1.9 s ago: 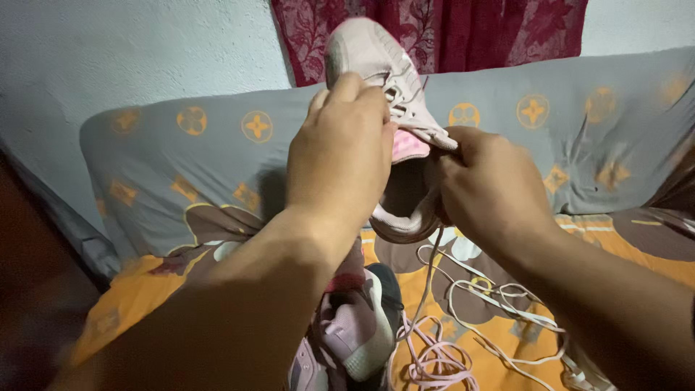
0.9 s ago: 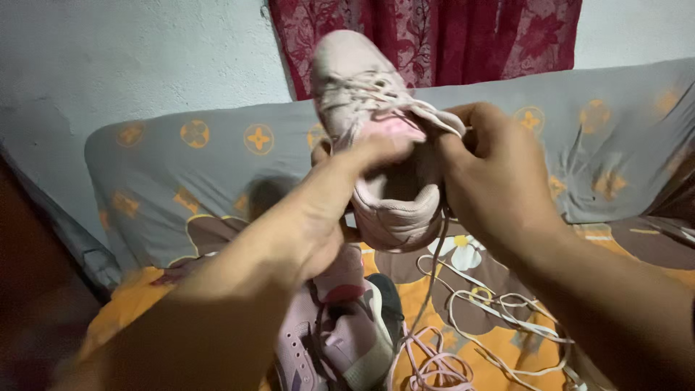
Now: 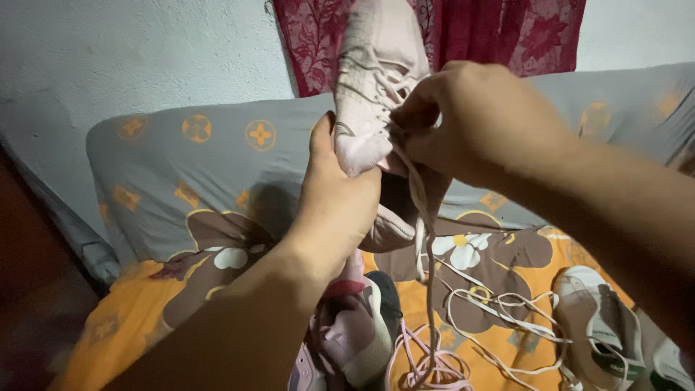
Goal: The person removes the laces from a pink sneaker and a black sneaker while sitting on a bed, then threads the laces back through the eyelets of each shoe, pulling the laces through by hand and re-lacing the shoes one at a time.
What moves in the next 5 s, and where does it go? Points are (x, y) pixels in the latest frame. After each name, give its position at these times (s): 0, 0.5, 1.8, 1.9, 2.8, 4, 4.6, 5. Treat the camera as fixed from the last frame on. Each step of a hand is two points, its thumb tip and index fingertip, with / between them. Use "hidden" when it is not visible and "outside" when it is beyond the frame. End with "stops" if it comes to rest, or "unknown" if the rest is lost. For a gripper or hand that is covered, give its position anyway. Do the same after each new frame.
pale pink knit sneaker: (380, 122) (379, 121) (373, 151) (387, 142) (356, 145) (311, 165) (316, 165) (313, 151)
pale pink shoelace: (396, 109) (388, 91) (421, 104) (423, 105) (369, 117) (327, 196) (363, 215) (318, 146)
left hand: (375, 161)/(337, 106) (354, 150)/(343, 121) (352, 170)/(331, 149) (363, 168)/(336, 143) (359, 171)/(318, 150) (310, 180)/(310, 181) (306, 197)/(286, 168) (296, 180)/(284, 152)
right hand: (410, 140)/(408, 120) (419, 56)/(411, 73) outside (533, 1)/(507, 23) (378, 154)/(372, 133) (361, 256)/(334, 248) (438, 288)/(425, 322) (447, 282)/(435, 320)

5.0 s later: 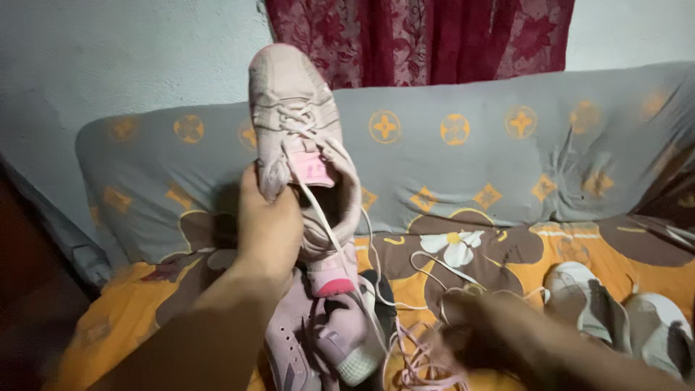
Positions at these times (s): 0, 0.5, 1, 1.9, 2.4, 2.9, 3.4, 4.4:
pale pink knit sneaker: (304, 152) (363, 161) (353, 175) (314, 171) (306, 196) (335, 208) (384, 193) (362, 200)
pale pink shoelace: (309, 147) (371, 149) (361, 163) (342, 154) (350, 168) (335, 175) (369, 170) (364, 177)
left hand: (287, 182)/(275, 153) (351, 194)/(328, 162) (321, 214)/(308, 173) (291, 185)/(290, 173) (282, 205)/(282, 198) (315, 214)/(323, 207) (356, 199)/(351, 189) (311, 226)/(322, 212)
right hand: (438, 282)/(427, 319) (389, 168)/(389, 156) (378, 178)/(400, 210) (447, 214)/(442, 220) (513, 63)/(500, 93) (419, 162)/(410, 155) (384, 169)/(380, 153) (449, 164)/(446, 177)

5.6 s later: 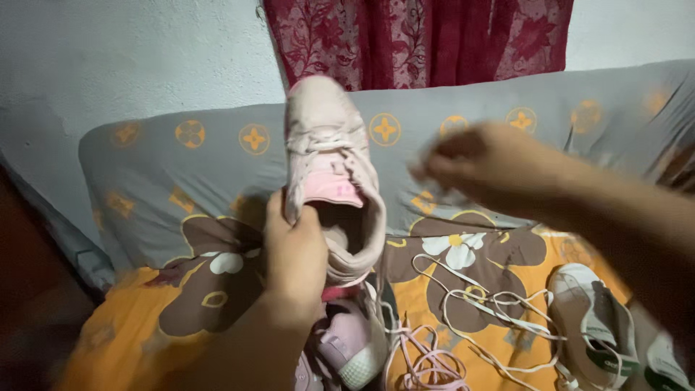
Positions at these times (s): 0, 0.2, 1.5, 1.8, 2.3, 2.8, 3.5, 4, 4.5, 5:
pale pink knit sneaker: (333, 182) (361, 169) (382, 215) (350, 213) (333, 176) (349, 199) (307, 205) (344, 203) (295, 184) (383, 213)
pale pink shoelace: (326, 143) (354, 132) (364, 185) (327, 178) (348, 190) (352, 177) (334, 178) (359, 183) (327, 187) (368, 177)
left hand: (306, 209)/(306, 189) (332, 197)/(324, 163) (347, 246)/(342, 210) (324, 249)/(308, 216) (302, 212)/(301, 204) (322, 223)/(310, 198) (277, 230)/(277, 220) (314, 228)/(307, 209) (269, 205)/(271, 203) (345, 234)/(341, 215)
right hand: (412, 182)/(408, 184) (375, 157)/(384, 130) (383, 168)/(391, 194) (355, 180)/(360, 193) (370, 176)/(348, 227) (372, 242)/(398, 260) (442, 174)/(446, 202) (365, 209)/(397, 210) (411, 380)/(429, 373) (389, 176)/(396, 163)

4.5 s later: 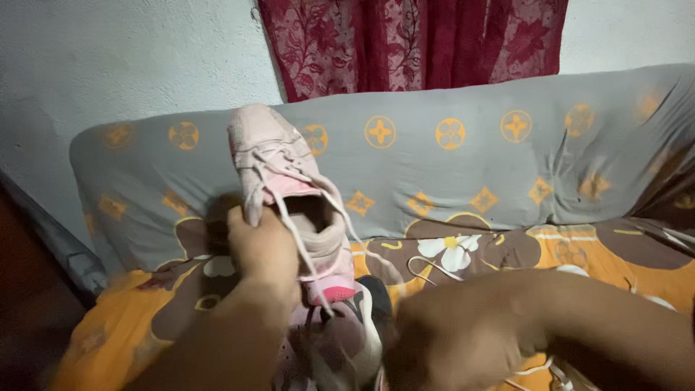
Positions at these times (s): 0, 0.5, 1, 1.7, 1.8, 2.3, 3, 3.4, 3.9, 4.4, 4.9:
pale pink knit sneaker: (287, 187) (375, 215) (307, 268) (362, 217) (363, 219) (347, 214) (341, 223) (287, 210) (357, 207) (409, 205) (354, 203)
pale pink shoelace: (315, 190) (359, 182) (377, 184) (379, 180) (376, 180) (393, 163) (382, 185) (489, 310) stops
left hand: (260, 208)/(262, 206) (337, 237)/(333, 218) (271, 276)/(274, 261) (325, 219)/(321, 205) (326, 229)/(311, 218) (300, 215)/(309, 207) (301, 237)/(301, 235) (246, 226)/(250, 224) (312, 201)/(322, 193) (401, 242)/(352, 235) (361, 263)/(368, 271)
right hand: (402, 385)/(420, 377) (380, 178)/(387, 165) (447, 182)/(459, 162) (398, 201)/(419, 210) (389, 194)/(410, 200) (523, 140)/(500, 143) (418, 195)/(414, 201) (507, 201)/(498, 186) (424, 233)/(423, 257) (444, 244)/(441, 244) (357, 315)/(378, 270)

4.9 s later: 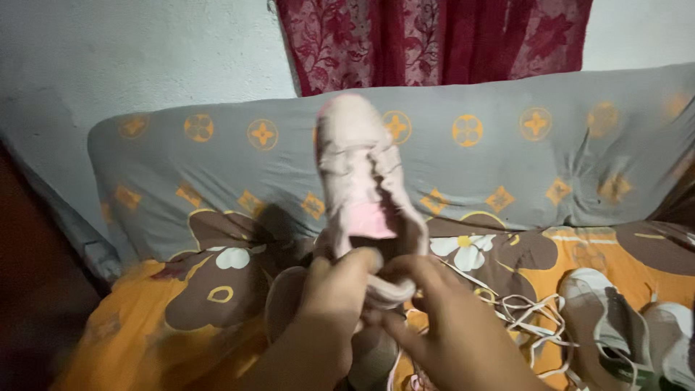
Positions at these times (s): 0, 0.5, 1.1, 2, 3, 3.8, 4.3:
pale pink knit sneaker: (367, 201) (452, 231) (394, 259) (322, 265) (243, 332) (241, 321) (241, 321)
pale pink knit sneaker: (324, 248) (339, 262) (304, 252) (258, 256) (179, 327) (196, 309) (196, 309)
mauve sneaker with white sole: (371, 358) (371, 358) (371, 358) (371, 358) (371, 358) (336, 319) (316, 199)
mauve sneaker with white sole: (287, 306) (287, 306) (287, 306) (287, 306) (261, 368) (266, 366) (268, 364)
black sneaker: (385, 297) (385, 297) (385, 297) (385, 297) (385, 297) (385, 297) (359, 292)
left hand: (373, 261)/(379, 270) (348, 255)/(334, 213) (324, 302)/(315, 262) (325, 321)/(305, 250) (287, 332)/(271, 289) (320, 387)/(303, 331) (306, 256)/(309, 237)
right hand: (370, 313)/(391, 269) (438, 301)/(450, 275) (409, 325)/(413, 289) (362, 306)/(373, 271) outside/(364, 370) (406, 312)/(407, 285) (404, 345)/(396, 307)

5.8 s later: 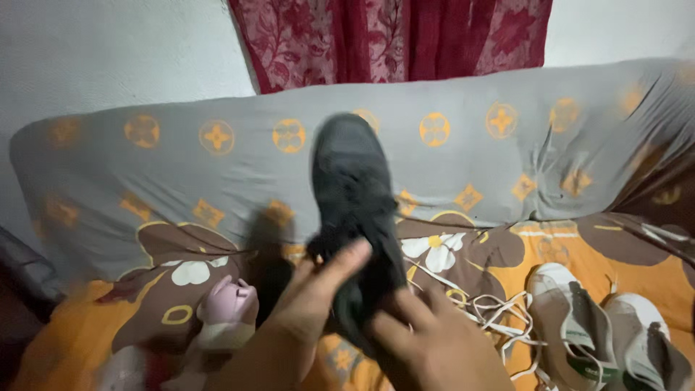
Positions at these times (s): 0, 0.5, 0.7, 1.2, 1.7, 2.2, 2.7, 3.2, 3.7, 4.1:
black sneaker: (356, 223) (352, 188) (335, 193) (296, 236) (326, 232) (319, 223) (326, 211) (324, 233) (337, 244) (333, 230)
black shoelace: (356, 206) (358, 154) (341, 150) (351, 155) (354, 153) (346, 197) (344, 165) (356, 173) (379, 167) (376, 156)
left hand: (354, 249)/(367, 250) (364, 200)/(366, 207) (372, 191)/(369, 190) (345, 215)/(350, 216) (372, 226)/(368, 204) (337, 230)/(324, 211) (361, 217)/(325, 204) (353, 238)/(303, 227) (363, 240)/(330, 231) (350, 250)/(312, 231)
right hand: (386, 356)/(369, 324) (378, 247)/(375, 229) (344, 180)/(356, 128) (411, 118)/(394, 133) (363, 176)/(395, 174) (393, 204)/(394, 239) (347, 210)/(357, 183) (363, 162)/(373, 166) (417, 90)/(413, 116) (421, 32)/(426, 57)

